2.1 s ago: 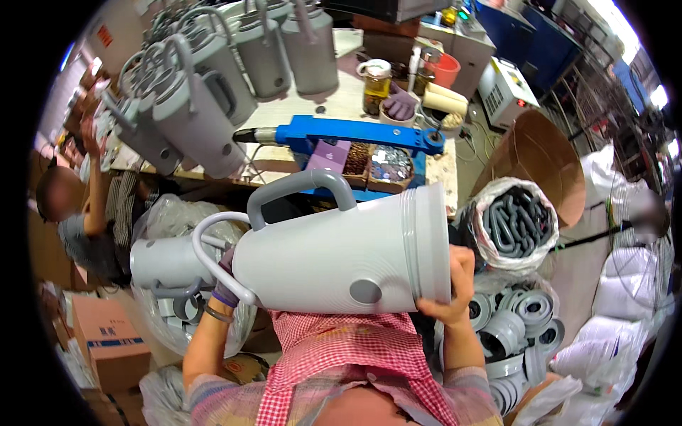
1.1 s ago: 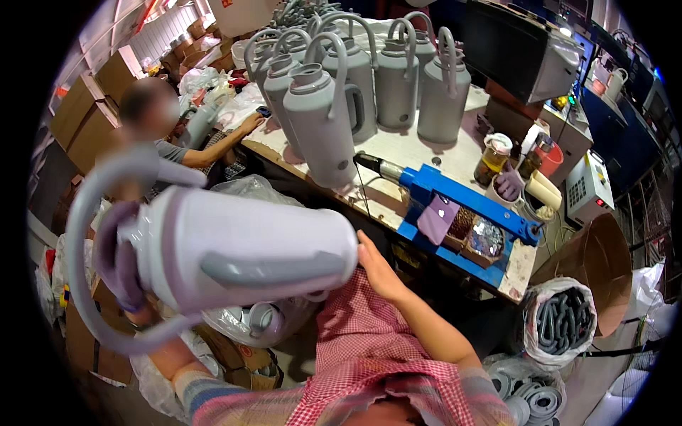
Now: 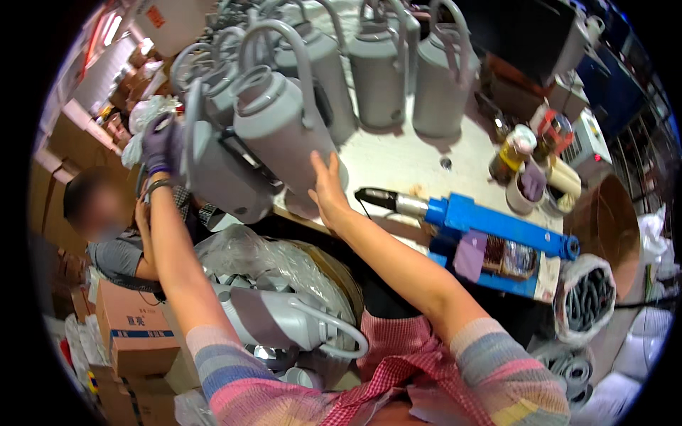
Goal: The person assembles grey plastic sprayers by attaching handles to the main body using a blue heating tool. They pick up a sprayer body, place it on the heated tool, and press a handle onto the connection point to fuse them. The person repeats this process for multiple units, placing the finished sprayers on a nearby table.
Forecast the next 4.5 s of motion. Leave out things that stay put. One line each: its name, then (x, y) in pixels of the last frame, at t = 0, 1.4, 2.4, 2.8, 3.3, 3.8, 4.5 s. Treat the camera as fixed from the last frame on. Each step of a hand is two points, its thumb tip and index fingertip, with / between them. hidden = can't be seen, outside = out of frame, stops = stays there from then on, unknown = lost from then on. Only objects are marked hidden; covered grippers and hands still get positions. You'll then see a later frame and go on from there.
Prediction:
purple smartphone: (470, 255) (523, 283) (527, 281) (562, 232) (540, 245) (542, 254) (507, 308)
left hand: (173, 119)/(166, 115) (461, 303)/(467, 282) (488, 305)/(483, 279) (529, 238)/(527, 211) (514, 245)/(505, 220) (509, 251)/(503, 224) (451, 315)/(489, 303)
right hand: (315, 160)/(326, 159) (508, 302)/(502, 296) (499, 312)/(491, 297) (496, 297)/(481, 286) (493, 316)/(484, 312) (511, 306)/(505, 295) (508, 308)/(509, 288)

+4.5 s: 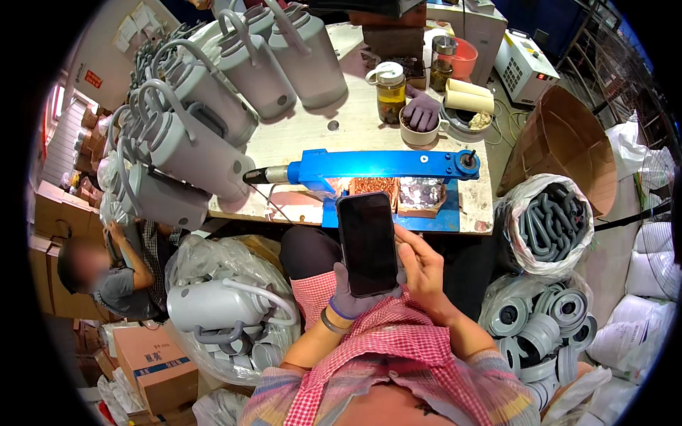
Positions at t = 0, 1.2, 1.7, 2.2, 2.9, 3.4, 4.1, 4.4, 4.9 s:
purple smartphone: (369, 244) (377, 245) (374, 245) (377, 249) stops
left hand: (327, 262)/(385, 245) (341, 260)/(384, 239) (342, 263)/(382, 240) (337, 268)/(383, 248) (348, 274)/(386, 253) (337, 270)/(396, 255) (329, 273)/(395, 257) (331, 272)/(394, 253) (342, 277)/(383, 256)
right hand: (399, 245)/(396, 224) (371, 292)/(391, 226) (368, 292)/(388, 228) (403, 250)/(384, 230) (382, 269)/(384, 228) (418, 228)/(402, 206) (395, 268)/(388, 205) (392, 256)/(392, 202) (369, 275)/(394, 197)

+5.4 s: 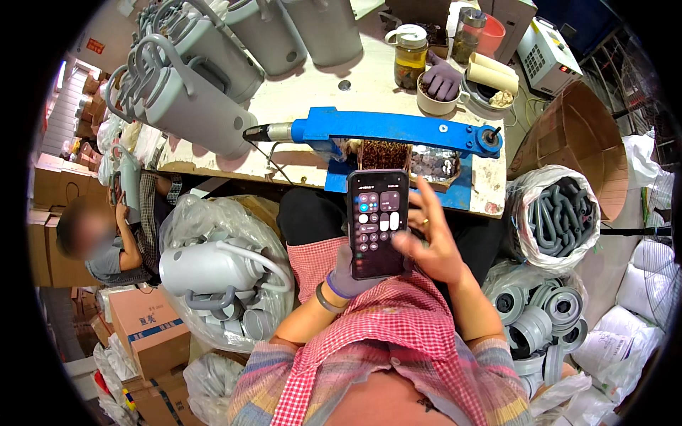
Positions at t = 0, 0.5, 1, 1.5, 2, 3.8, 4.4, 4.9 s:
purple smartphone: (378, 224) (401, 216) (537, 73) (518, 59) (488, 74) (496, 78) stops
grey plastic jug body with open bottom: (327, 29) (327, 29) (327, 29) (327, 29) (327, 29) (460, 251) (535, 243) (537, 238)
left hand: (336, 244)/(396, 222) (343, 232)/(428, 224) (344, 192)/(403, 170) (291, 203)/(350, 173) (281, 213)/(340, 178) (324, 231)/(340, 222) (394, 158)/(391, 150) (386, 161)/(382, 155)
right hand: (395, 244)/(420, 181) (456, 178)/(428, 167) (575, 60)/(556, 66) (544, 50)/(535, 57) (514, 69)/(508, 63) (588, 305)/(597, 242) (581, 312)/(579, 295) (581, 296)/(577, 280)

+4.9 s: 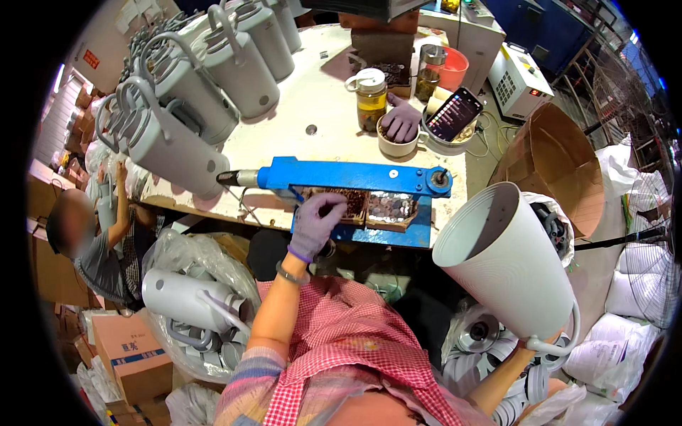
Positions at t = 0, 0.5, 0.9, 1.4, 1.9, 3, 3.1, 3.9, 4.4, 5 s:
grey plastic jug body with open bottom: (509, 264) (502, 256) (488, 259) (491, 253) (505, 250) (494, 219) (493, 208) (388, 184) (368, 192) (360, 182)
left hand: (344, 205)/(341, 199) (435, 173)/(441, 156) (441, 174)/(449, 160) (433, 178)/(449, 152) (386, 195)/(388, 183) (410, 178)/(416, 161) (406, 181)/(416, 167) (306, 202)/(304, 203) (292, 195)/(291, 188) (289, 186)/(282, 184)
right hand: (557, 316)/(552, 300) (554, 317)/(549, 301) (549, 305)/(545, 292) (561, 297)/(556, 281) (567, 301)/(560, 285) (577, 246)/(570, 230) (577, 238)/(568, 221) (487, 196)/(478, 176) (502, 255)/(511, 248) (556, 282)/(563, 276)

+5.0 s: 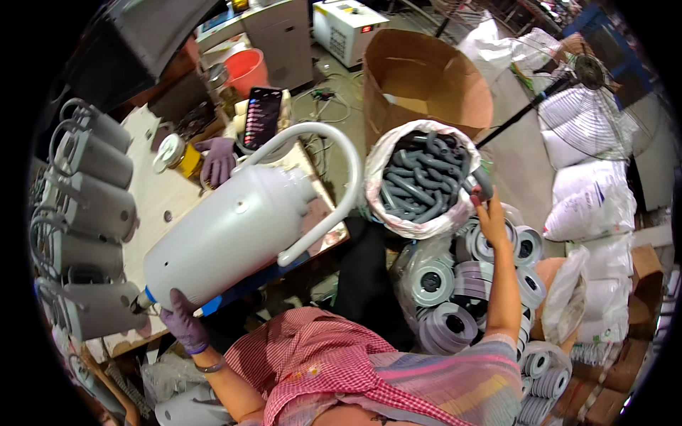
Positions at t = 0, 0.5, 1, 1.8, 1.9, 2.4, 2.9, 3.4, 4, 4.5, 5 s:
grey plastic jug body with open bottom: (226, 236) (228, 232) (216, 239) (210, 243) (210, 244) (194, 253) (206, 260) (245, 232) (315, 212) (332, 200) (328, 201)
dark grey plastic handle: (483, 183) (457, 190) (233, 135) (163, 197) (163, 198) (165, 207) (161, 222) (211, 167) (335, 145) (361, 154) (354, 158)
left hand: (171, 288)/(170, 286) (172, 286)/(173, 280) (184, 278)/(185, 270) (187, 278)/(190, 270) (188, 278)/(191, 271) (188, 278)/(189, 270) (179, 292)/(179, 279) (215, 289)/(210, 280) (216, 267)/(211, 267) (240, 205)/(231, 186) (257, 206)/(246, 183)
right hand: (473, 199)/(478, 188) (466, 217)/(471, 203) (274, 173)/(250, 131) (177, 205)/(163, 177) (178, 206)/(166, 180) (183, 213)/(166, 188) (163, 239)/(171, 205) (216, 181)/(224, 150) (348, 158)/(347, 140) (367, 169)/(367, 146) (361, 174)/(362, 151)

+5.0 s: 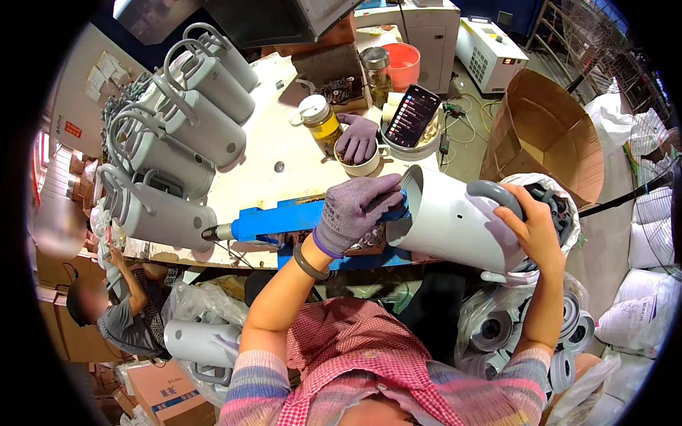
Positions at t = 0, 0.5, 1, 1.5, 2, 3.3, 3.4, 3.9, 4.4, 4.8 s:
grey plastic jug body with open bottom: (460, 222) (459, 234) (457, 235) (454, 220) (424, 201) (420, 211) (412, 210) (456, 341) (441, 359) (454, 351)
dark grey plastic handle: (497, 193) (499, 201) (496, 201) (494, 171) (422, 152) (411, 174) (405, 171) (541, 291) (479, 277) (482, 287)
left hand: (399, 199)/(397, 174) (354, 228)/(351, 219) (374, 212)/(372, 200) (368, 198)/(368, 176) (371, 205)/(376, 215) (368, 198)/(381, 202) (370, 201)/(380, 205) (395, 315)/(405, 301) (380, 303)/(405, 312) (400, 323)/(406, 305)
right hand: (499, 210)/(504, 189) (500, 217)/(505, 196) (498, 218)/(503, 199) (499, 186)/(502, 173) (427, 164)/(440, 150) (401, 187)/(432, 167) (392, 174)/(428, 167) (554, 265)/(536, 287) (533, 343)/(529, 346) (580, 378)/(579, 373)

